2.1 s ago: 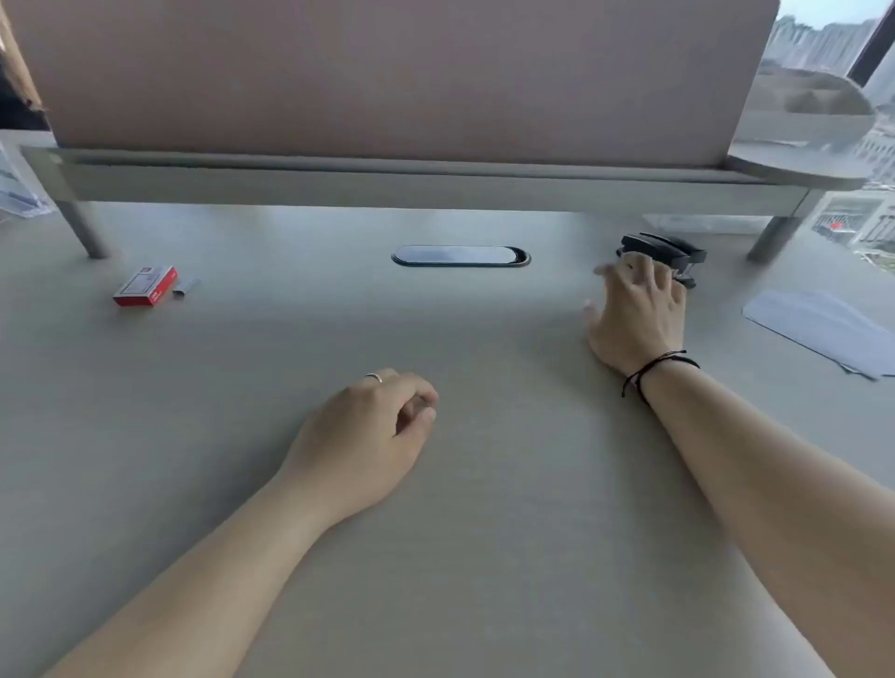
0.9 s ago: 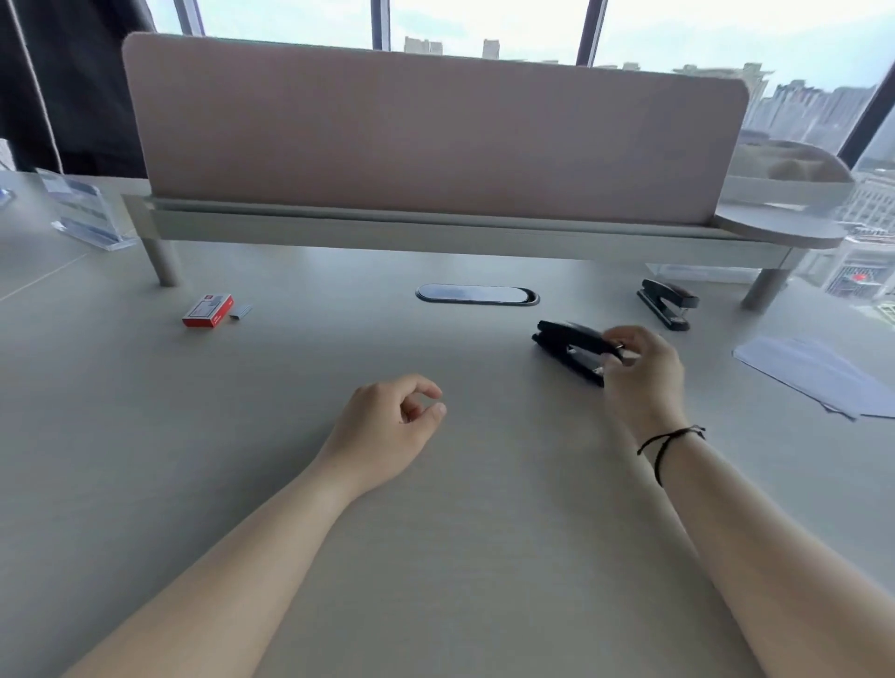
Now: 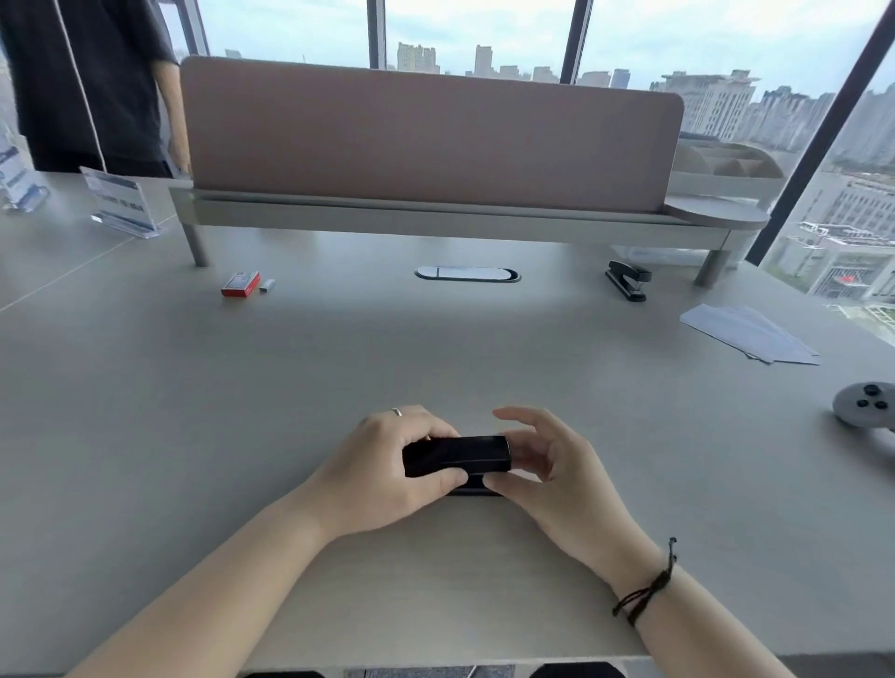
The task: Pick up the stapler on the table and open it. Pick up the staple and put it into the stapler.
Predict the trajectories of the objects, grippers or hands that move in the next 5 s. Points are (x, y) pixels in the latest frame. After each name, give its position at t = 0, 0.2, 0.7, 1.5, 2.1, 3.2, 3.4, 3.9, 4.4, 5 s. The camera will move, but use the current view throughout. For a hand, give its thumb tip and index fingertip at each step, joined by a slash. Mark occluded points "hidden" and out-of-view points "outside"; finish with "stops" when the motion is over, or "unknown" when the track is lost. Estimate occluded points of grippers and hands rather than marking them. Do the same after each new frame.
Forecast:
black stapler: (459, 463) (461, 465) (457, 475) (417, 483) (407, 486) hidden hidden hidden (411, 495) (411, 495)
small silver strip of staples: (266, 285) (266, 285) (266, 285) (266, 285) (266, 285) (266, 285) (266, 285) (266, 277) (321, 335) (485, 409)
left hand: (461, 473)/(462, 450) (469, 479)/(472, 446) (469, 481)/(470, 456) (327, 477)/(326, 442) (318, 511)/(317, 478) (251, 338)/(255, 347) (241, 332)/(247, 337) (243, 333)/(246, 334) (257, 336)/(261, 348) (413, 430)/(411, 411)
right hand: (494, 483)/(494, 421) (482, 488)/(489, 423) (482, 500)/(474, 449) (486, 496)/(482, 458) (484, 499)/(477, 455) (255, 296)/(280, 279) (250, 288)/(271, 274) (255, 279)/(266, 278) (313, 344)/(315, 338) (495, 427)/(472, 402)

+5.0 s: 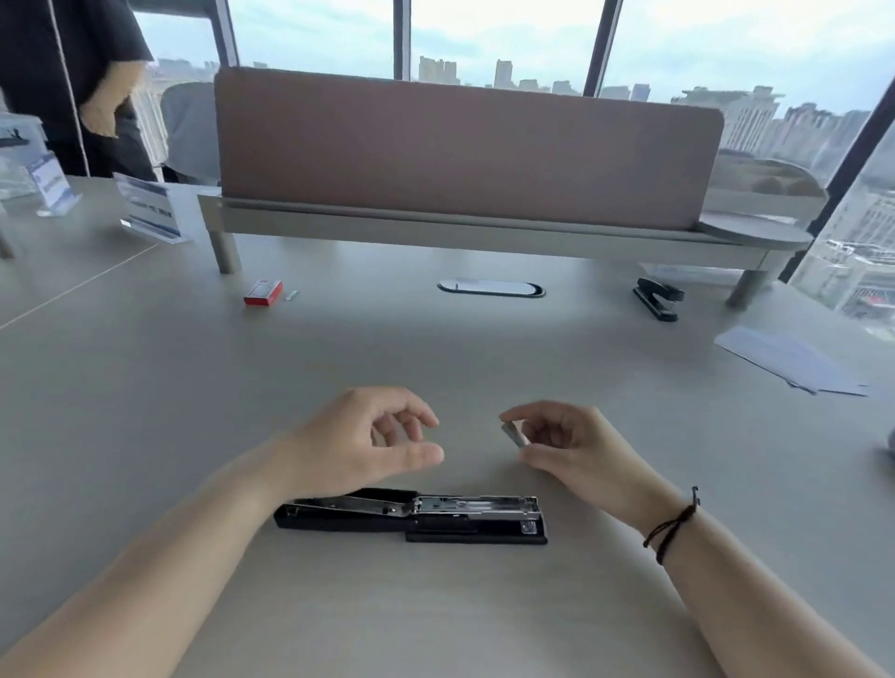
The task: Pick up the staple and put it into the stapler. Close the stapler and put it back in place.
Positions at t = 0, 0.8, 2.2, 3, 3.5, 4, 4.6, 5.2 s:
black stapler: (436, 517) (444, 510) (434, 500) (418, 496) (418, 488) (435, 488) (461, 486) (465, 489)
small silver strip of staples: (513, 433) (474, 475) (464, 485) hidden hidden hidden hidden hidden
left hand: (442, 458)/(438, 435) (465, 502)/(463, 479) (452, 504)/(464, 456) (339, 509)/(355, 481) (338, 498)/(363, 452) (421, 471)/(439, 394) (467, 497)/(478, 463) (468, 501)/(478, 471)
right hand: (524, 453)/(500, 426) (501, 483)/(483, 475) (477, 503)/(479, 496) (486, 517)/(504, 494) (487, 515)/(514, 491) (486, 517)/(514, 494) (490, 519)/(505, 485) (518, 497)/(522, 475)

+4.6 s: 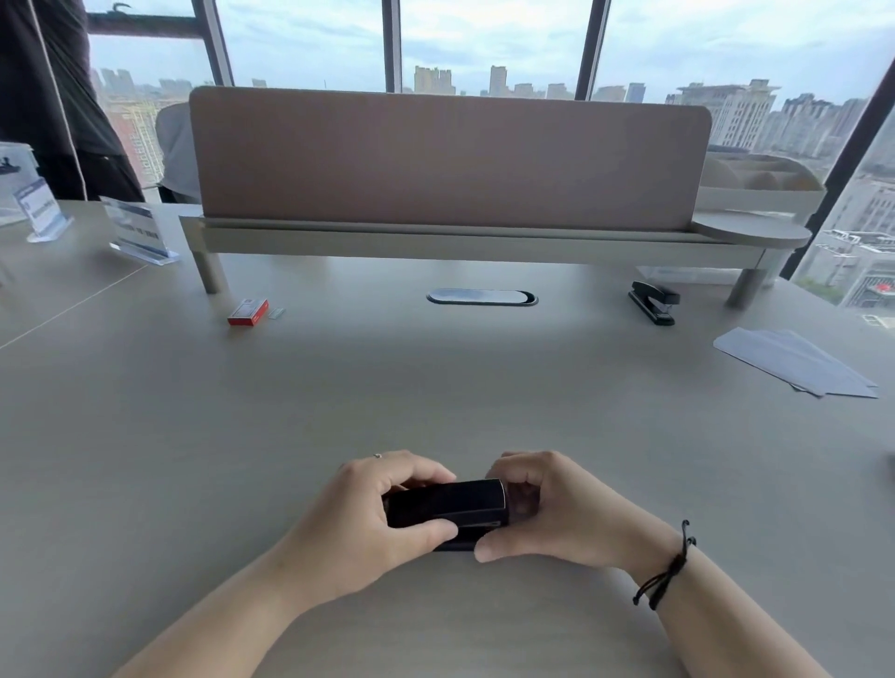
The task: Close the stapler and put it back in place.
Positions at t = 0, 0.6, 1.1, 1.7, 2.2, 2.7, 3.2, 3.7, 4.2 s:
black stapler: (447, 512) (450, 516) (444, 517) (438, 505) (456, 487) (512, 443) (591, 351) (622, 307) (628, 303)
left hand: (449, 529)/(459, 492) (450, 533)/(460, 500) (445, 532)/(455, 491) (419, 500)/(413, 445) (461, 542)/(457, 473) (517, 499)/(519, 453) (604, 376)/(595, 351) (635, 324)/(617, 310) (638, 322)/(608, 303)
right hand: (473, 552)/(489, 513) (502, 527)/(507, 503) (496, 543)/(489, 503) (469, 521)/(472, 508) (478, 560)/(450, 481) (533, 491)/(508, 447) (609, 383)/(587, 363) (641, 330)/(629, 325) (645, 329)/(639, 335)

